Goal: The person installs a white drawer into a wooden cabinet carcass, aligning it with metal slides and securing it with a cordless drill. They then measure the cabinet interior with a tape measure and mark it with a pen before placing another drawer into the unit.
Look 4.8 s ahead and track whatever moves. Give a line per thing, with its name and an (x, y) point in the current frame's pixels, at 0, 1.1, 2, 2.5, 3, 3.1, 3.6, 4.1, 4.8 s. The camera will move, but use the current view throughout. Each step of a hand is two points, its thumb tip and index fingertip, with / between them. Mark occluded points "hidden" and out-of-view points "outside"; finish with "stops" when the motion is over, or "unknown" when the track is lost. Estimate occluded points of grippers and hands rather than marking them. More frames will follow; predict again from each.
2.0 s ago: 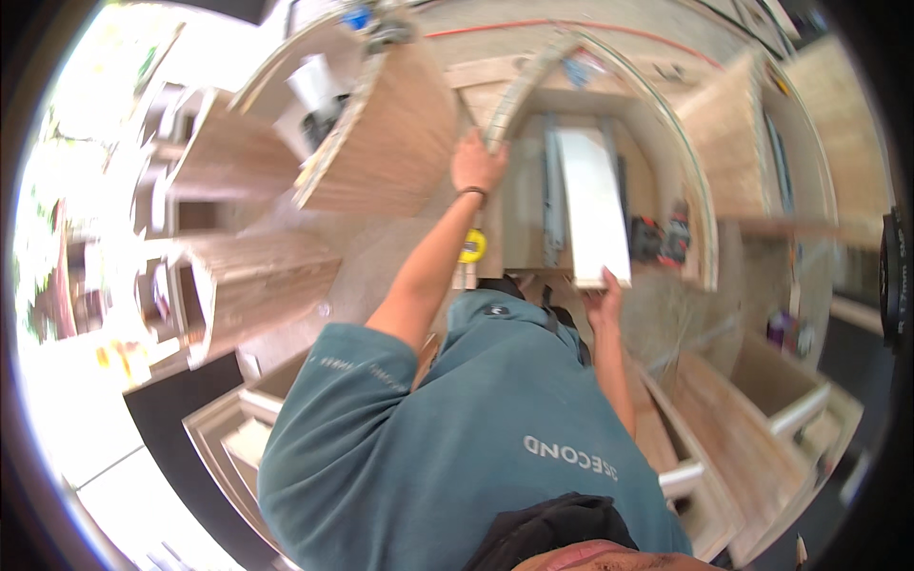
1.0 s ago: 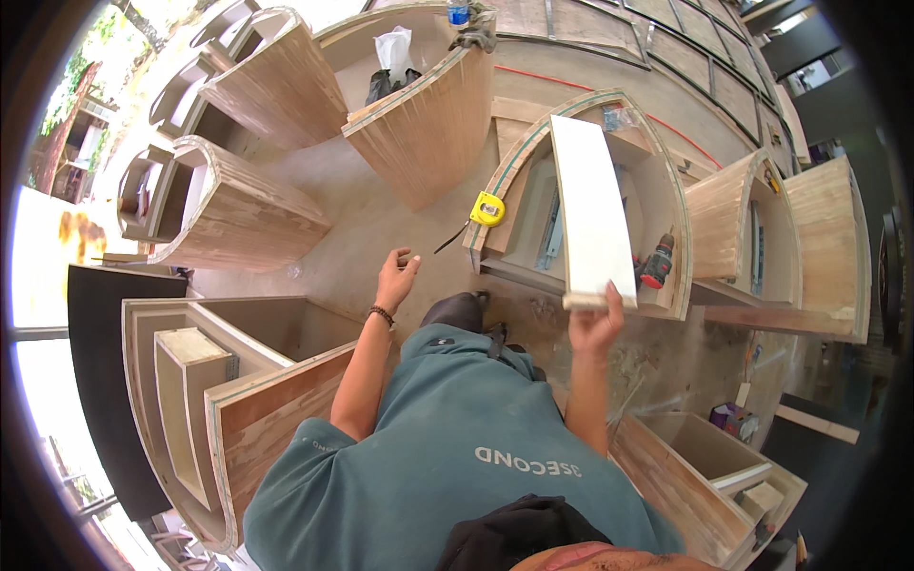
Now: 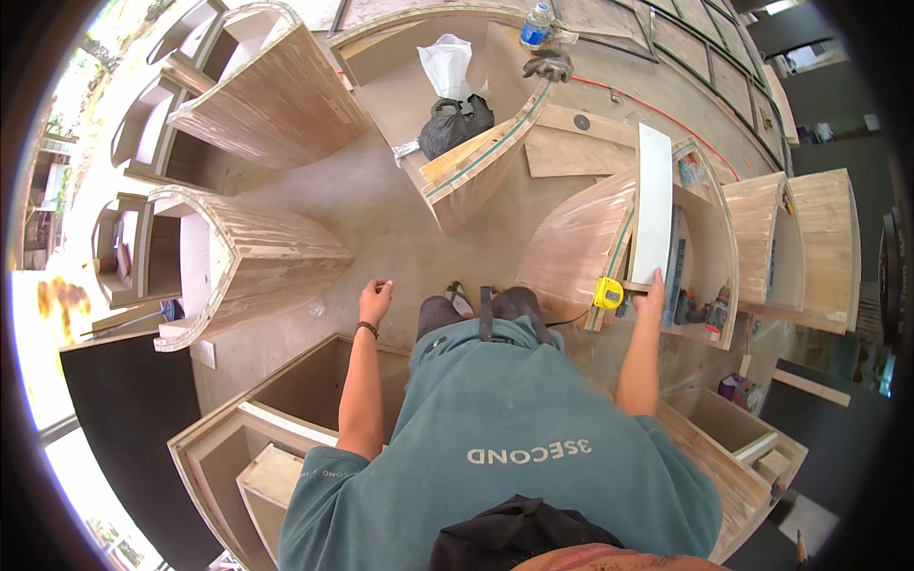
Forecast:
white drawer front panel: (653, 204) (639, 207) (651, 220) (650, 216) (646, 217) (645, 216) (647, 213) (644, 204) (680, 210)
black plastic bag with white plastic in it: (456, 121) (456, 121) (466, 121) (461, 131) (467, 122) (464, 126) (462, 123) (445, 123) (373, 91)
left hand: (390, 283)/(387, 284) (406, 142)/(390, 134) (463, 147)/(450, 96) (463, 119)/(459, 99) (448, 156)/(452, 136) (445, 155)/(451, 138) (445, 142)/(436, 139) (432, 137)/(423, 135) (353, 102)/(340, 109)
right hand: (660, 268)/(651, 271) (652, 273)/(646, 282) (660, 283)/(651, 291) (660, 277)/(654, 286) (658, 278)/(660, 294) (657, 276)/(663, 295) (656, 272)/(669, 279) (665, 243)/(651, 265) (674, 231)/(665, 247)

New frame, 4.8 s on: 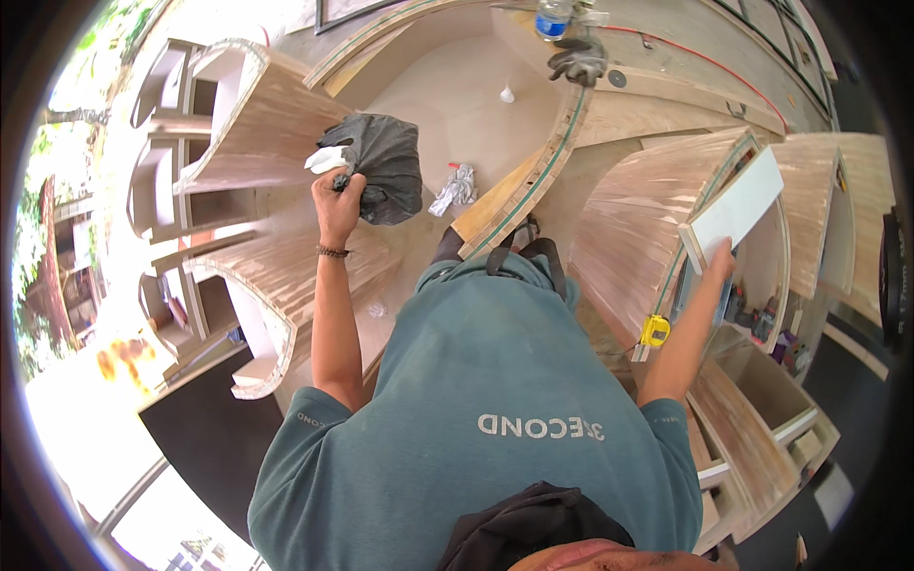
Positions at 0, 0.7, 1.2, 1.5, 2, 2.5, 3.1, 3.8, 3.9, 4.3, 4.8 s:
black plastic bag with white plastic in it: (374, 167) (353, 285) (320, 288) (304, 269) (310, 241) (310, 211) (300, 210) (303, 211) (301, 214) (297, 222) (285, 193)
crumpled silvery wrapper: (456, 188) (425, 200) (420, 216) (405, 245) hidden hidden hidden hidden hidden hidden hidden
grey work gloves: (578, 60) (578, 60) (578, 60) (578, 60) (578, 60) (578, 60) (610, 50) (590, 17) (589, 19) (607, 12) outside
left hand: (356, 177)/(344, 190) (344, 298)/(340, 310) (319, 302)/(315, 311) (300, 286)/(296, 292) (292, 254)/(291, 249) (290, 226)/(289, 222) (280, 219)/(279, 216) (284, 221)/(284, 218) (283, 223)/(282, 220) (282, 230)/(280, 228) (268, 200)/(270, 199)
right hand: (728, 236)/(718, 248) (459, 186)/(449, 159) (459, 205)/(455, 191) (438, 253)/(446, 238) (537, 264)/(548, 268) (622, 82)/(633, 94) (643, 33)/(645, 33) outside outside outside outside

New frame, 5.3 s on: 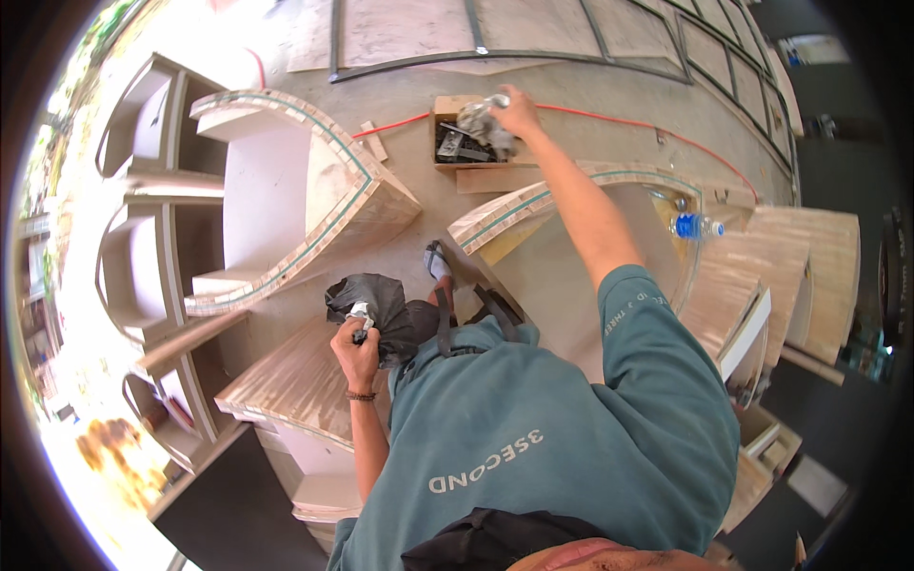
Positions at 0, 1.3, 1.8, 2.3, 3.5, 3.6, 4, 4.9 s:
black plastic bag with white plastic in it: (371, 311) (449, 157) (440, 188) (423, 199) (414, 221) (413, 218) (422, 208) (395, 232)
grey work gloves: (487, 126) (468, 151) stops
water bottle with blue label: (695, 226) (695, 226) (698, 227) (661, 106) (506, 180) (506, 177) hidden hidden
left hand: (369, 332)/(364, 330) (454, 179)/(441, 173) (435, 206)/(428, 203) (434, 229)/(424, 230) (411, 247)/(407, 245) (409, 246)/(405, 244) (415, 240)/(408, 240) (407, 266)/(399, 268)
right hand: (485, 109)/(497, 90) (559, 302)/(561, 299) (702, 231)/(719, 246) (671, 112)/(683, 113) (505, 185)/(509, 186) (507, 182)/(510, 184) (541, 109)/(543, 111) (664, 201)/(662, 209)

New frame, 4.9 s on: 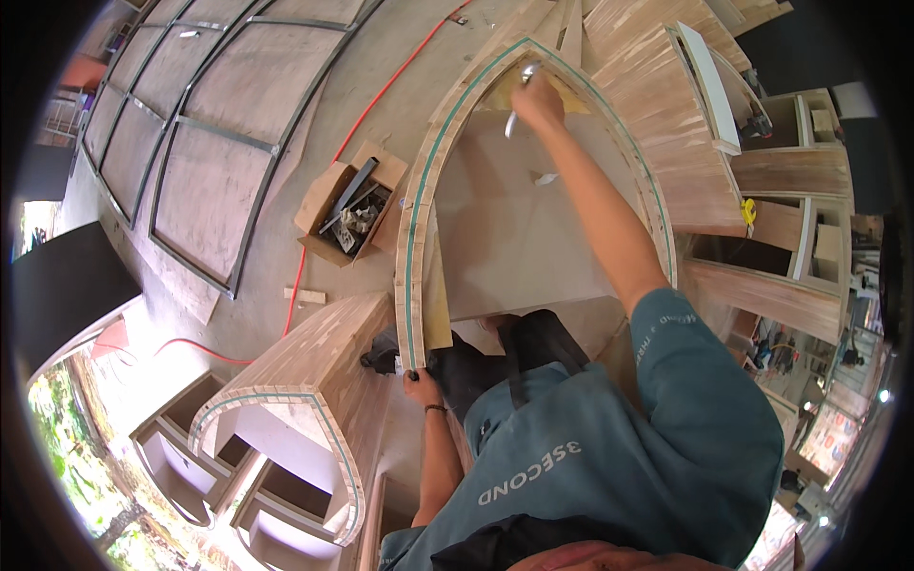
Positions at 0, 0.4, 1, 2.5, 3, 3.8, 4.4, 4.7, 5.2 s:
black plastic bag with white plastic in it: (383, 354) (394, 354) (409, 386) hidden hidden hidden hidden hidden (424, 400)
metal spoon: (520, 97) (582, 184) (580, 136) (408, 236) (405, 237) (412, 199) (408, 229) (412, 246) hidden
small white scrap: (544, 178) (544, 178) (550, 154) (397, 242) hidden hidden hidden hidden hidden
left hand: (418, 365)/(416, 369) (423, 364)/(420, 370) (427, 380)/(425, 384) (385, 279)/(392, 282) (388, 274)/(395, 278) (390, 293)/(397, 295) (378, 268)/(384, 269) (384, 286)/(390, 287) (447, 407)/(449, 414)
right hand: (512, 87)/(521, 92) (553, 177)/(566, 174) (552, 142)/(556, 136) (403, 240)/(410, 240) (400, 241)/(407, 240) (410, 205)/(416, 209) (411, 237)/(410, 240) (406, 239)/(409, 242) (336, 258)/(342, 251)

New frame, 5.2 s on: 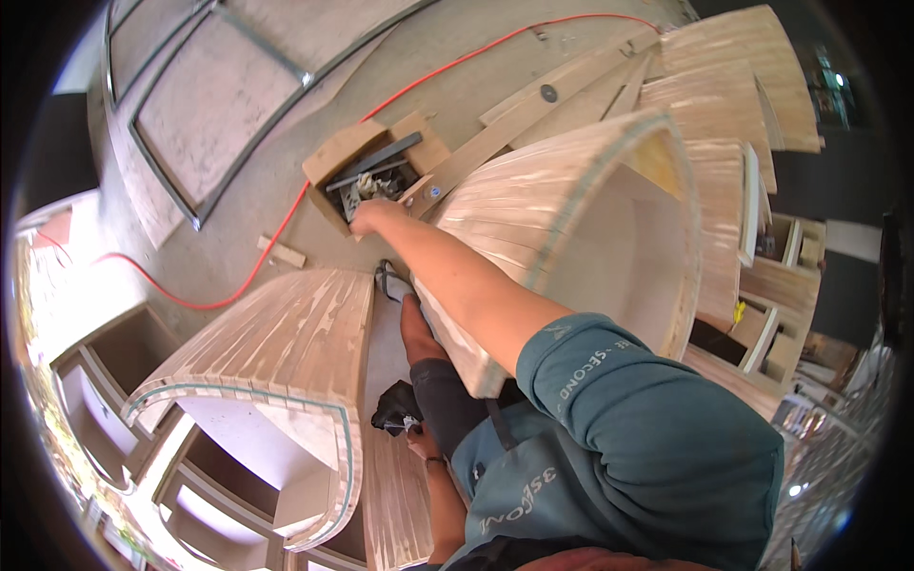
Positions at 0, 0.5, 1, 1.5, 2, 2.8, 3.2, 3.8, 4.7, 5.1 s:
black plastic bag with white plastic in it: (398, 408) (411, 406) (459, 475) (389, 339) (722, 429) (649, 456) (665, 546) (620, 534) hidden hidden
yellow tape measure: (738, 311) (738, 311) (738, 311) (738, 311) (738, 311) (738, 311) (738, 311) (738, 311) (732, 299) (702, 373)
left hand: (423, 420)/(421, 427) (443, 429)/(432, 436) (463, 504)/(449, 509) (395, 398)/(373, 417) (574, 428)/(598, 429) (698, 482)/(720, 474) (687, 422)/(695, 418) (730, 285)/(729, 275) (734, 308)/(726, 290) (702, 372)/(701, 362)
right hand: (363, 232)/(367, 226) (613, 294)/(585, 274) (589, 364)/(580, 350) (587, 358)/(586, 340) (590, 429)/(638, 378) (669, 492)/(674, 492) (688, 546)/(690, 550) (657, 523)/(654, 527) unknown

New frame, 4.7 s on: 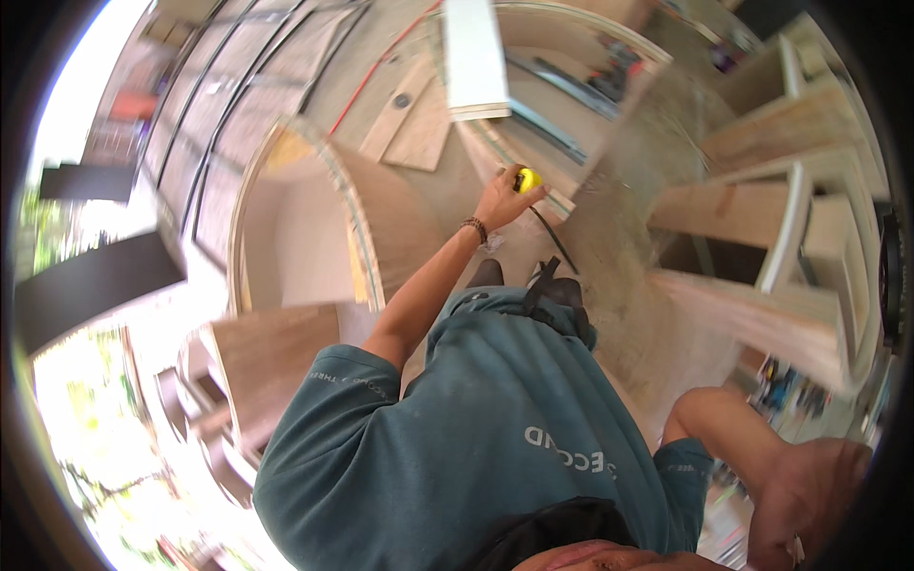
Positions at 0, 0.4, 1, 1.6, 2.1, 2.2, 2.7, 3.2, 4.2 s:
yellow tape measure: (526, 180) (418, 302) (332, 344) (283, 369) (283, 387) (282, 381) (272, 384) (266, 380) (240, 343)
pencil: hidden hidden (339, 328) (284, 360) (285, 380) (284, 377) (272, 379) (268, 377) (242, 345)
left hand: (545, 191)/(526, 173) (401, 298)/(434, 288) (317, 346)/(338, 321) (267, 363)/(280, 356) (269, 380)/(281, 376) (267, 374)/(280, 370) (258, 378)/(271, 373) (253, 377)/(265, 370) (230, 334)/(246, 333)

